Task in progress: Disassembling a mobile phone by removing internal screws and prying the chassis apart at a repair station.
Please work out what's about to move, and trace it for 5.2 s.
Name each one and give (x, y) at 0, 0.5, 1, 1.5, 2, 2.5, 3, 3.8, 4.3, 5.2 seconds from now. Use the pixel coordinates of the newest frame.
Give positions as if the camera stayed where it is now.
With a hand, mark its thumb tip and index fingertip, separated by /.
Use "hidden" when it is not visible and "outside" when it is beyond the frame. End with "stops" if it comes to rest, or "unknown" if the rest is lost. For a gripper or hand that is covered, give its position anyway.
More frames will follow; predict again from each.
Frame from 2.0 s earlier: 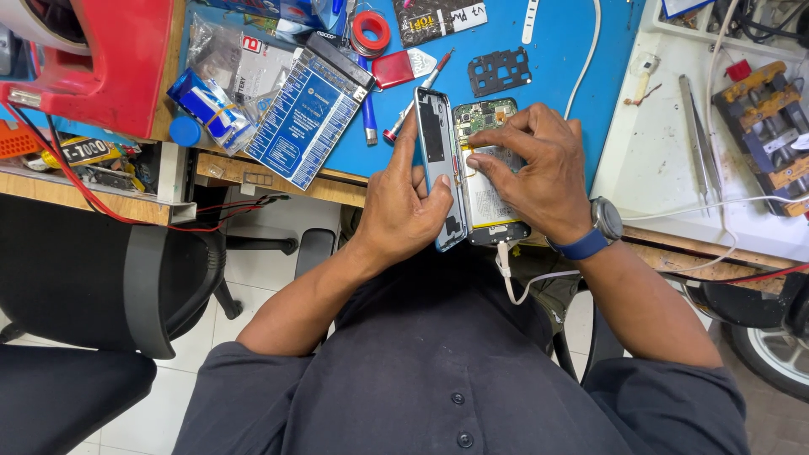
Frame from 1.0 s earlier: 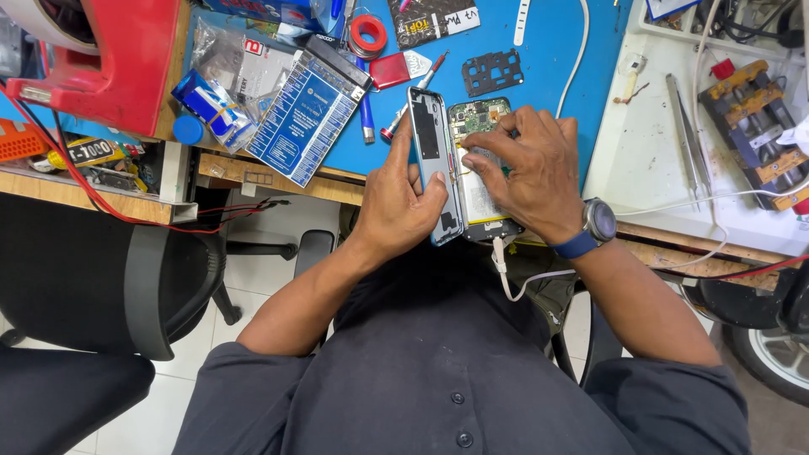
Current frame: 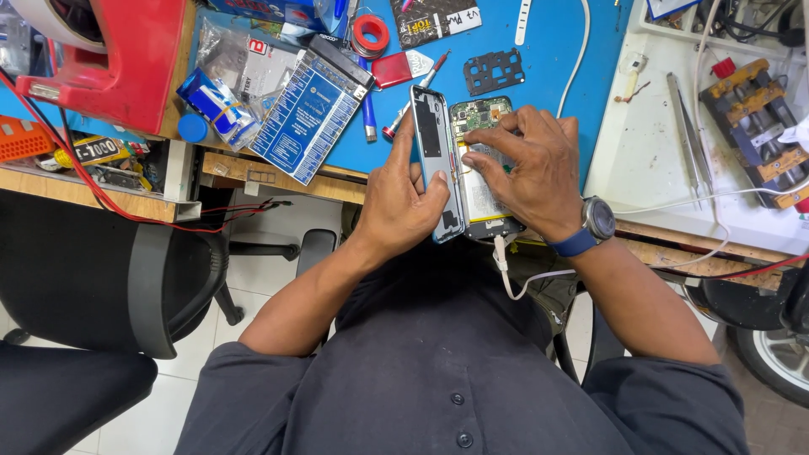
left hand: (438, 176)/(419, 100) (437, 179)/(417, 101) (436, 178)/(417, 103) (437, 179)/(417, 101) (437, 179)/(417, 100) (435, 178)/(415, 100) (436, 177)/(416, 101) (435, 178)/(415, 100) (422, 163)/(420, 100) (427, 161)/(464, 149)
right hand: (466, 154)/(468, 145) (463, 153)/(466, 147) (464, 152)/(469, 145) (462, 153)/(467, 144) (465, 156)/(470, 135) (465, 153)/(468, 143) (463, 152)/(466, 145) (464, 154)/(468, 147) (465, 154)/(468, 145) (464, 154)/(480, 128)

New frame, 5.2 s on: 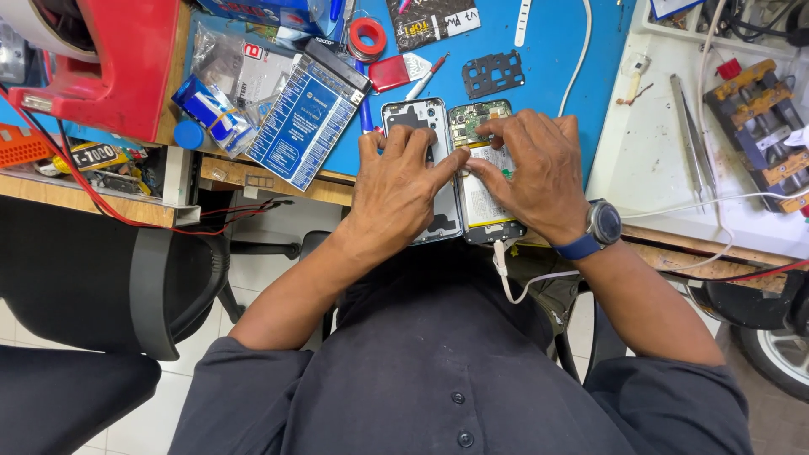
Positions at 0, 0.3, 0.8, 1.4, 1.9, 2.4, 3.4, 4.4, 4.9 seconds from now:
left hand: (425, 166)/(463, 154) (424, 168)/(459, 155) (426, 173)/(460, 157) (427, 176)/(462, 158) (428, 174)/(462, 155) (426, 176)/(461, 158) (431, 178)/(461, 157) (434, 184)/(463, 160) (435, 190)/(464, 159)
right hand: (463, 159)/(479, 132) (479, 156)/(476, 140) (499, 144)/(470, 146) (514, 146)/(478, 138) (506, 149)/(469, 144) (479, 150)/(467, 144) (520, 156)/(468, 128) (531, 144)/(480, 125) (520, 150)/(472, 132)

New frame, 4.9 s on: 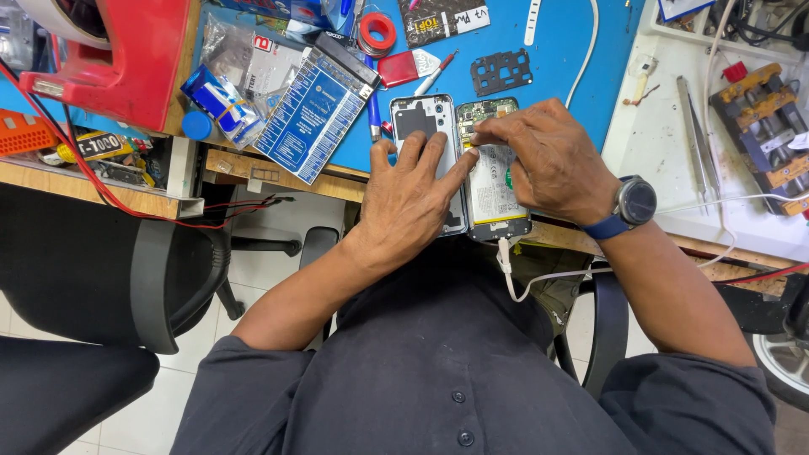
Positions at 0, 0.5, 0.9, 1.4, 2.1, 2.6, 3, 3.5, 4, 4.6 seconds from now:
black motherboard cover plate: (502, 72) (502, 72) (502, 72) (502, 72) (501, 71) (506, 66) (492, 120) stops
left hand: (441, 187)/(471, 156) (440, 187)/(471, 156) (441, 187)/(465, 159) (440, 189)/(471, 156) (395, 139)/(397, 122) (409, 97)/(412, 78) (432, 117)/(432, 101) (447, 144)/(464, 118) (457, 145)/(459, 128) (466, 150)/(489, 123)
right hand: (526, 149)/(480, 129) (509, 149)/(469, 132) (495, 143)/(460, 135) (519, 144)/(471, 120) (525, 85)/(511, 49) (516, 61)/(513, 49) (496, 105)/(492, 99) (488, 100)/(489, 90) (522, 122)/(513, 108) (557, 151)/(517, 117)

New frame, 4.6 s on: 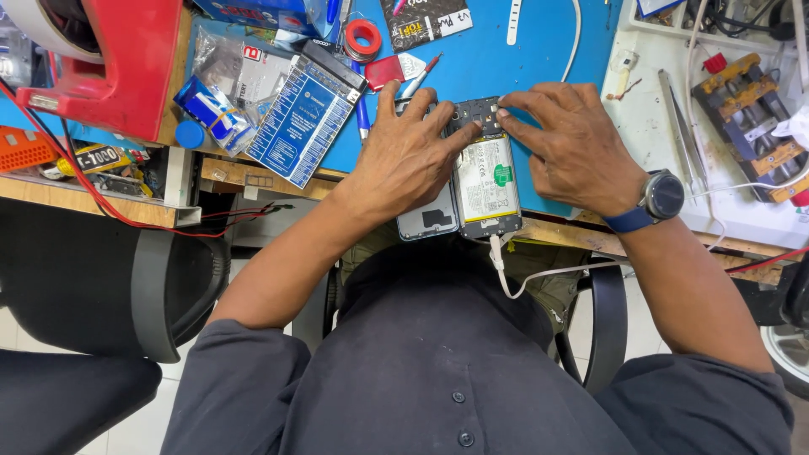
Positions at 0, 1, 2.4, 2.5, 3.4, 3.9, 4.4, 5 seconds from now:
silver and red precision screwdriver: (411, 90) (411, 90) (408, 89) (408, 88) (559, 50) (526, 81) (528, 82) (533, 93)
left hand: (454, 149)/(475, 121) (455, 150)/(474, 120) (476, 186)/(471, 127) (477, 186)/(471, 128) (477, 186)/(472, 127) (472, 131)/(460, 124) (464, 128)/(454, 130) (467, 126)/(452, 131)
right hand: (543, 147)/(503, 114) (536, 158)/(501, 123) (429, 70)/(423, 56) (431, 66)/(427, 57) (536, 59)/(536, 53) (500, 94)/(498, 94) (501, 98)/(503, 91) (496, 113)/(503, 97)

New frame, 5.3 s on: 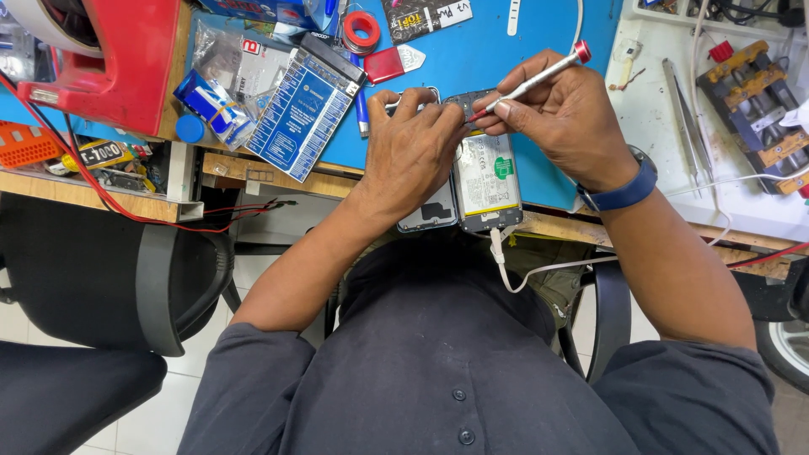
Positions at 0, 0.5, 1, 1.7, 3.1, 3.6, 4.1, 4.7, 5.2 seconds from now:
silver and red precision screwdriver: (530, 85) (538, 71) (535, 58) (476, 98) (464, 110) (460, 109) (496, 86) (540, 58) (538, 59)
left hand: (469, 120)/(450, 125) (440, 132)/(451, 119) (434, 149)/(462, 127) (405, 127)/(439, 110) (406, 130)/(443, 103) (403, 131)/(436, 107) (400, 133)/(438, 106) (450, 144)/(483, 120) (450, 144)/(483, 121)
right hand: (495, 107)/(502, 91) (526, 74)/(520, 68) (513, 75)/(546, 7) (465, 114)/(481, 45) (454, 119)/(446, 74) (459, 112)/(441, 70) (453, 116)/(436, 86) (523, 53)/outside (518, 58)/(552, 0)

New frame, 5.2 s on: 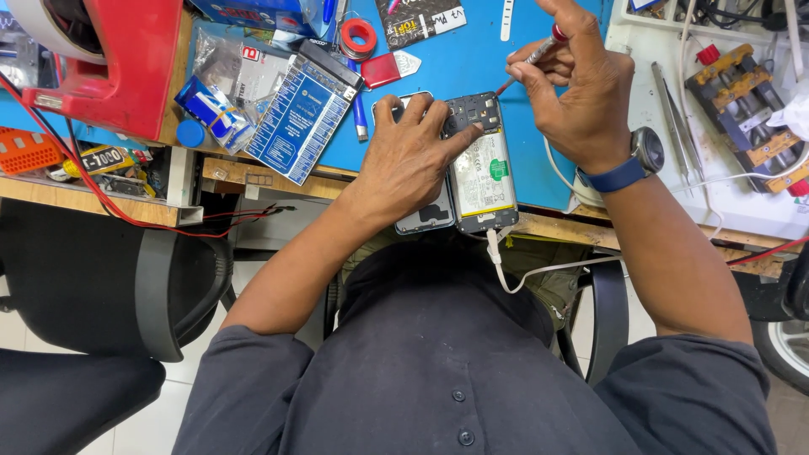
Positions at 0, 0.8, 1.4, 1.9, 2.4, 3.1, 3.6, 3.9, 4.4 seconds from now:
silver and red precision screwdriver: (530, 62) (519, 63) (522, 61) (514, 65) (559, 43) (539, 75) (529, 79) (526, 81) (510, 91)
left hand: (446, 146)/(478, 123) (448, 149)/(478, 123) (442, 149)/(476, 122) (446, 150)/(477, 123) (429, 147)/(444, 131) (430, 153)/(461, 124) stops
right hand: (510, 61)/(542, 5) (496, 81)/(510, 12) (491, 64)/(518, 7) (495, 68)/(496, 20) (544, 48)/outside (525, 81)/(560, 12) (513, 87)/(546, 15) (512, 85)/(546, 16) (498, 101)/(516, 29)

